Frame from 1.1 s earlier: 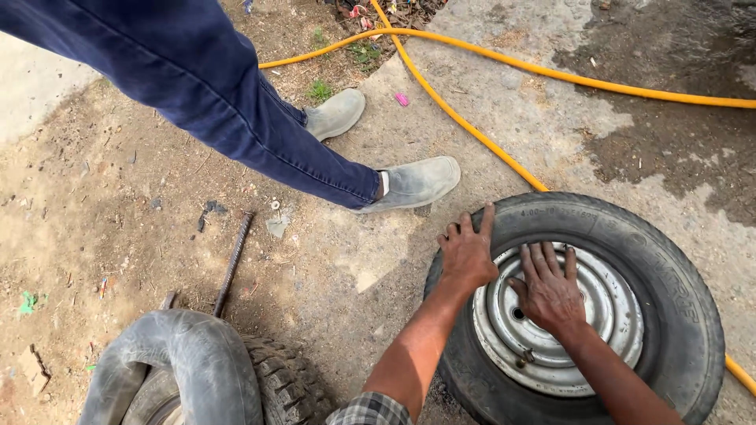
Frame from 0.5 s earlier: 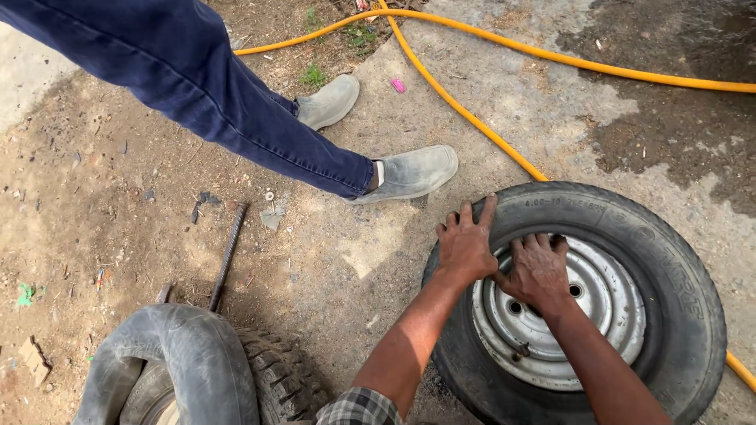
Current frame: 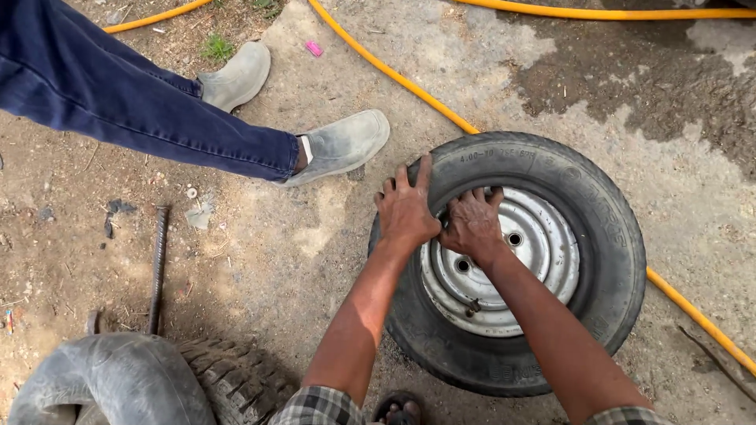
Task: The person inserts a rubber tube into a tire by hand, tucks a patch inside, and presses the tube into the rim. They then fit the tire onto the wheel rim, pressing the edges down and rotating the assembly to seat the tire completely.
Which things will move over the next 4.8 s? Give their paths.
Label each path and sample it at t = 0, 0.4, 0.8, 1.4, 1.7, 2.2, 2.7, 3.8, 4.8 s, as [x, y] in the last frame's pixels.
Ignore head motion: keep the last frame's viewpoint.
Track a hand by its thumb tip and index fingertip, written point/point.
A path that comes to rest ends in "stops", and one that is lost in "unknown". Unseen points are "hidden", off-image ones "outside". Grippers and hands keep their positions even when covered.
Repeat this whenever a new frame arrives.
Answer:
black tire on a silver wheel rim: [504, 262] [493, 243] [486, 232] [484, 231] [479, 254] [479, 247] [477, 245] [463, 250] [467, 249]
left hand: [429, 225]/[423, 154] [434, 209]/[403, 145] [425, 201]/[393, 140] [427, 201]/[398, 142] [420, 230]/[396, 159] [420, 228]/[393, 161] [418, 218]/[391, 152] [420, 204]/[410, 145] [467, 152]/[438, 118]
right hand: [436, 224]/[440, 185] [472, 225]/[481, 201] [544, 217]/[601, 148] [545, 213]/[592, 153] [540, 240]/[589, 175] [541, 238]/[588, 174] [534, 229]/[583, 164] [446, 263]/[453, 224] [423, 264]/[450, 218]

